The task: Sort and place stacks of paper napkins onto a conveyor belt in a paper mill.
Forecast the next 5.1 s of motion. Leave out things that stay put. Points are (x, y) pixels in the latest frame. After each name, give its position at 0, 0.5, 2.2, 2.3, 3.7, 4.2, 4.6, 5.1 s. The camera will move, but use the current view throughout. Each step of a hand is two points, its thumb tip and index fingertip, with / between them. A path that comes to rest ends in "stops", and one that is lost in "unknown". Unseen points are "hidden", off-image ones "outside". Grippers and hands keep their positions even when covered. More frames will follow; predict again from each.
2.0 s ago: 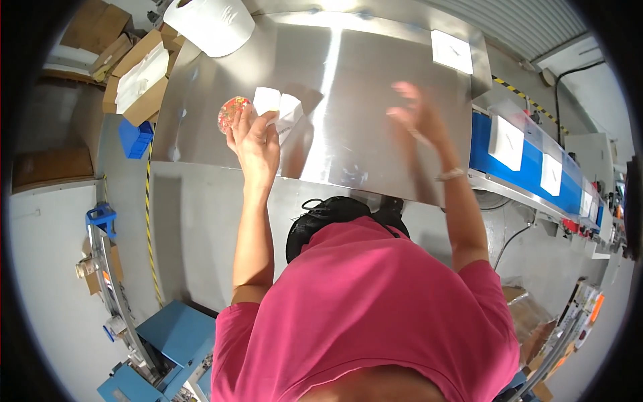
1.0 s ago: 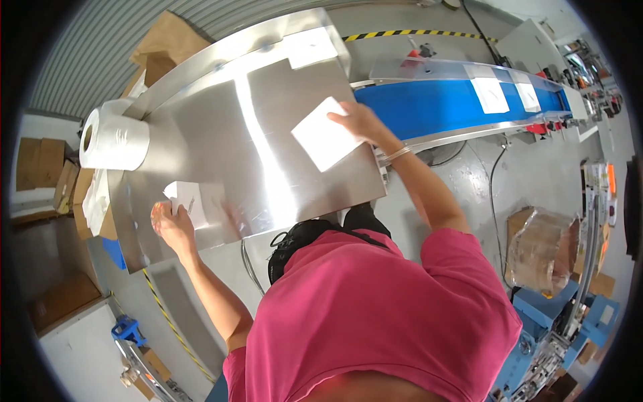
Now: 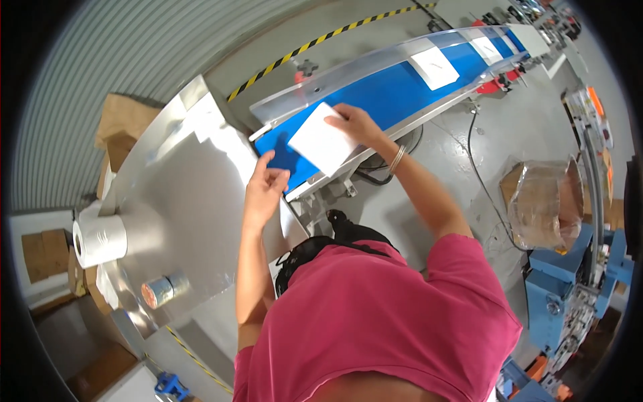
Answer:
white napkin stack: (323, 139) (394, 82) hidden hidden hidden hidden hidden hidden
left hand: (287, 174)/(276, 156) (274, 220)/(274, 211) (423, 380)/(430, 373) (425, 380)/(432, 374) (443, 394)/(461, 392) (443, 398)/(461, 396) (446, 397)/(463, 395) (458, 386)/(467, 385)
right hand: (327, 121)/(332, 119) (398, 118)/(414, 111) outside outside outside outside outside outside

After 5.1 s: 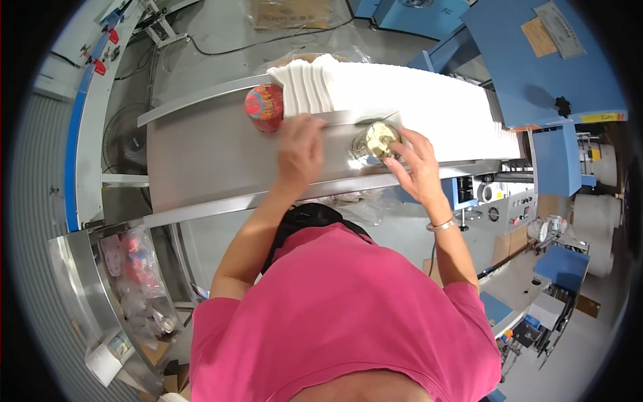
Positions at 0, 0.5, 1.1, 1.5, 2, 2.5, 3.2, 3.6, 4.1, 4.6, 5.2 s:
red can: (264, 107) (271, 122) (277, 169) (277, 169) (277, 169) (277, 169) (277, 169) (277, 169) (277, 169) (277, 169) (264, 159)
long row of white napkins: (362, 88) (362, 88) (377, 95) (389, 96) (380, 94) (380, 93) (378, 91) (357, 90) (227, 118) (244, 114) (252, 112)
left hand: (318, 137)/(318, 120) (274, 132)/(264, 89) (279, 81)/(292, 90) (295, 78)/(286, 79) (287, 79)/(274, 80) (284, 79)/(274, 82) (289, 79)/(275, 81) (281, 80)/(267, 83) (149, 126)/(158, 124) (165, 126)/(168, 115) (160, 124)/(166, 112)
right hand: (388, 161)/(395, 146) (284, 112)/(282, 103) (299, 141)/(290, 124) (448, 112)/(446, 105) (459, 89)/(460, 90) (462, 90)/(461, 89) (446, 90)/(449, 97) (429, 83)/(436, 92) (296, 92)/(315, 101) (324, 109)/(345, 109) (254, 179)/(275, 142)

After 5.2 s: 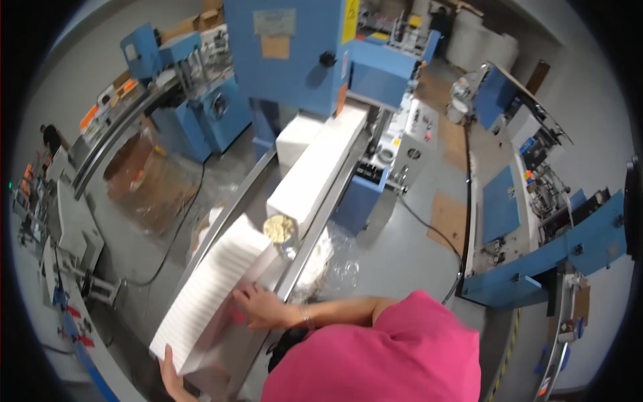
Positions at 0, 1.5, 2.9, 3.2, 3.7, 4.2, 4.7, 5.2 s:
red can: (239, 308) (265, 178) hidden hidden hidden hidden hidden hidden
long row of white napkins: (209, 291) (201, 317) (159, 376) outside outside hidden hidden hidden
left hand: (167, 348)/(164, 339) (168, 362)/(167, 361) outside outside unknown
right hand: (251, 325)/(235, 293) (218, 246)/(235, 241) (153, 314)/(151, 299) outside outside outside outside outside

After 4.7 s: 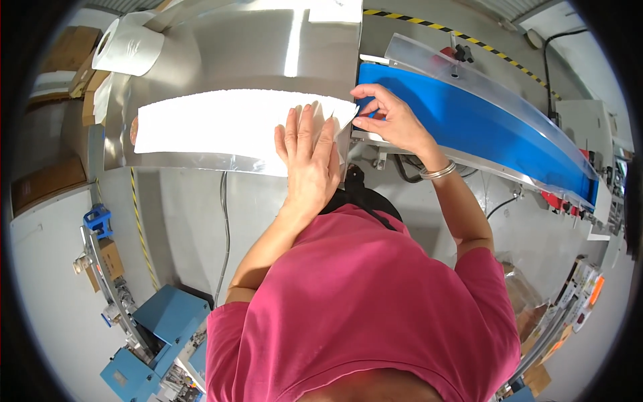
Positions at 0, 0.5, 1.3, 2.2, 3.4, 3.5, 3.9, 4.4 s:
long row of white napkins: (241, 126) (239, 122) (233, 122) (228, 120) (217, 122) stops
white napkin stack: (344, 117) (377, 118) (519, 142) (519, 142) hidden hidden hidden hidden
white napkin stack: hidden hidden (397, 113) (586, 187) (586, 187) (586, 187) (586, 187) hidden
white napkin stack: hidden hidden hidden (443, 106) (564, 169) stops
white napkin stack: hidden hidden hidden hidden (325, 118) (377, 98) (570, 184) (570, 184)
white napkin stack: hidden hidden hidden hidden hidden hidden (267, 121) (423, 99)
left hand: (327, 147)/(333, 122) (324, 148)/(320, 125) (308, 141)/(301, 122) (301, 139)/(300, 122) (287, 135)/(278, 115) (282, 134)/(276, 117) (285, 135)/(288, 122) (274, 134)/(270, 118)
right hand: (358, 119)/(355, 91) (384, 101)/(386, 96) (403, 95)/(402, 94) (451, 92)/(466, 94) (353, 101)/(354, 92) (397, 87)/(402, 89) (332, 117)/(328, 85) (430, 88)/(446, 92)

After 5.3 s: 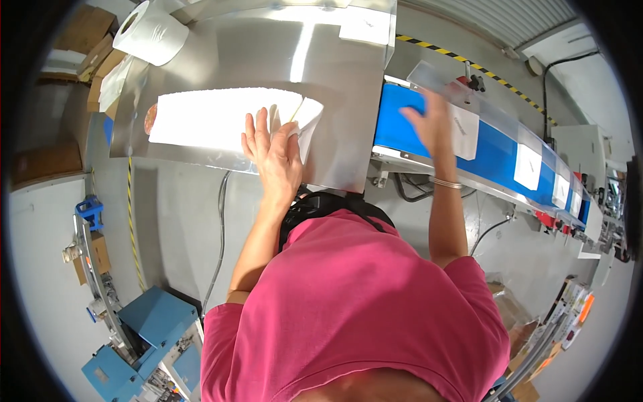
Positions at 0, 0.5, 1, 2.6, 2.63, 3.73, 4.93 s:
long row of white napkins: (229, 119) (229, 117) (226, 114) (214, 115) (213, 114) (212, 118) (200, 118)
white napkin stack: (308, 117) (401, 111) (558, 190) (558, 190) (558, 190) hidden hidden
white napkin stack: hidden hidden (310, 116) (529, 168) (529, 168) (529, 168) hidden
white napkin stack: hidden hidden hidden (289, 115) (294, 118) (504, 154) (504, 154)
white napkin stack: hidden hidden hidden hidden hidden (394, 109) (556, 189)
left hand: (292, 138)/(293, 124) (284, 136)/(279, 119) (290, 137)/(286, 121) (273, 131)/(268, 116) (272, 130)/(260, 112) (251, 132)/(246, 115) (245, 132)/(247, 119)
right hand: (405, 115)/(422, 94) (414, 105)/(418, 112) (318, 129)/(311, 106) (305, 118)/(303, 94) (308, 116)/(307, 96) (417, 105)/(423, 111) (319, 114)/(322, 85)

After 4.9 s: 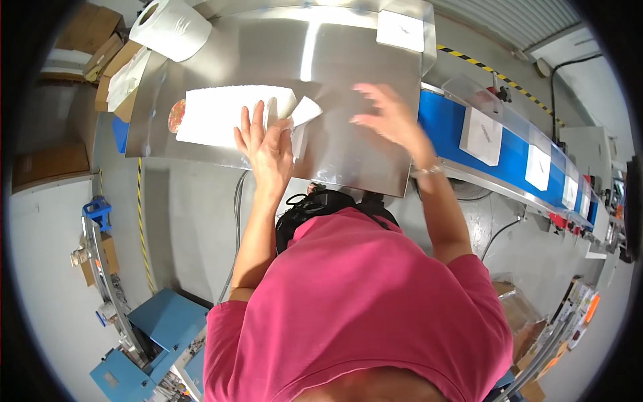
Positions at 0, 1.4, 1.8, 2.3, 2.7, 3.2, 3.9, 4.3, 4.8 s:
long row of white napkins: (235, 116) (235, 115) (229, 113) (232, 113) (227, 111) (227, 114) (224, 113) stops
white napkin stack: (304, 113) (532, 167) (532, 167) (532, 167) (532, 167) (532, 167) hidden hidden hidden
white napkin stack: hidden (423, 116) (527, 165) (527, 165) (527, 165) (527, 165) (527, 165) (527, 165) hidden
white napkin stack: hidden hidden (239, 108) (443, 118) (535, 183) stops
white napkin stack: hidden hidden hidden hidden (254, 114) (432, 115) (492, 154) stops
white napkin stack: hidden hidden hidden hidden hidden hidden (365, 110) (468, 129) (468, 129)
white napkin stack: hidden hidden hidden hidden hidden hidden hidden (261, 106) (324, 110)
left hand: (285, 133)/(288, 119) (263, 130)/(259, 112) (272, 133)/(276, 122) (257, 127)/(255, 112) (264, 131)/(265, 115) (246, 127)/(243, 110) (238, 127)/(231, 110) (244, 130)/(244, 116) (234, 127)/(222, 109)
right hand: (360, 117)/(363, 89) (439, 111)/(448, 114) (319, 121)/(315, 92) (455, 115)/(468, 119) (298, 119)/(295, 88) (448, 110)/(462, 115) (379, 100)/(383, 102) (419, 108)/(442, 97) (336, 96)/(341, 89)

